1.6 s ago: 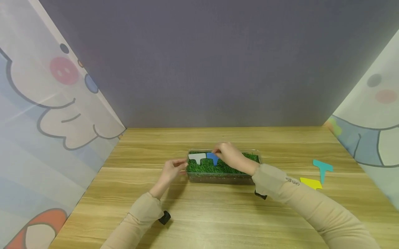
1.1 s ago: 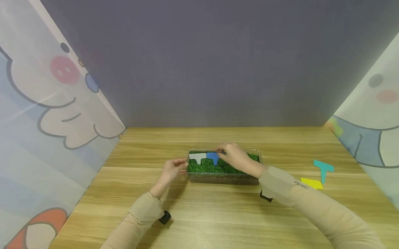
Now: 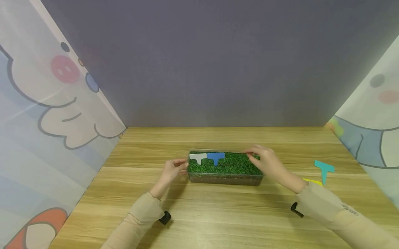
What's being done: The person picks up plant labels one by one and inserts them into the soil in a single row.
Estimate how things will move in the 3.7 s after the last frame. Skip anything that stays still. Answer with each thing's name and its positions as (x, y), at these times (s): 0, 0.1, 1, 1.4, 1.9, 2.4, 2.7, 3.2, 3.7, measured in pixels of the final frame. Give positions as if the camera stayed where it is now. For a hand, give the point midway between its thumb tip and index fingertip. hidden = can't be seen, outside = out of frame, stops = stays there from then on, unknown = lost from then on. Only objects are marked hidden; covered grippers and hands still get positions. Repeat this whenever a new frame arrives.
right hand: (247, 156) (250, 157) (279, 163) (288, 167) (303, 173) (309, 180) (312, 184) (314, 187) (314, 188)

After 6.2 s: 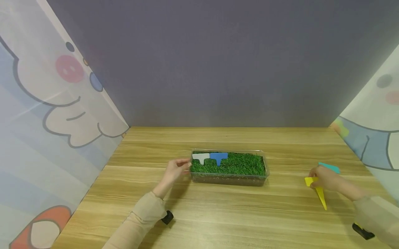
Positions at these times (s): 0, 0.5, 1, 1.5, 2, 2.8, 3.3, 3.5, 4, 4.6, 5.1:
yellow T-shaped plant label: hidden (317, 181) (311, 175) (301, 168) (290, 157) (271, 148) (261, 147) (256, 148) (246, 148) (239, 151) (237, 153)

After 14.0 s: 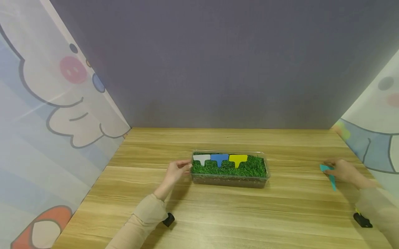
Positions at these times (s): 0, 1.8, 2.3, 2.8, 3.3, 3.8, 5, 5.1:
teal T-shaped plant label: (330, 174) hidden hidden (327, 171) (320, 163) (314, 158) (291, 147) (288, 146)

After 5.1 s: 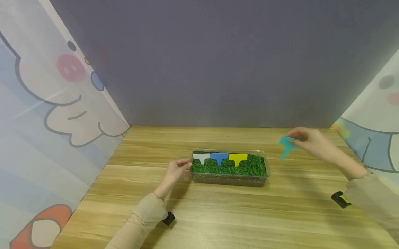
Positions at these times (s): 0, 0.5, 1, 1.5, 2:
teal T-shaped plant label: (289, 145) (278, 144) (269, 148) (264, 153) (260, 156)
right hand: (291, 140) (281, 139) (271, 145) (265, 149) (262, 153)

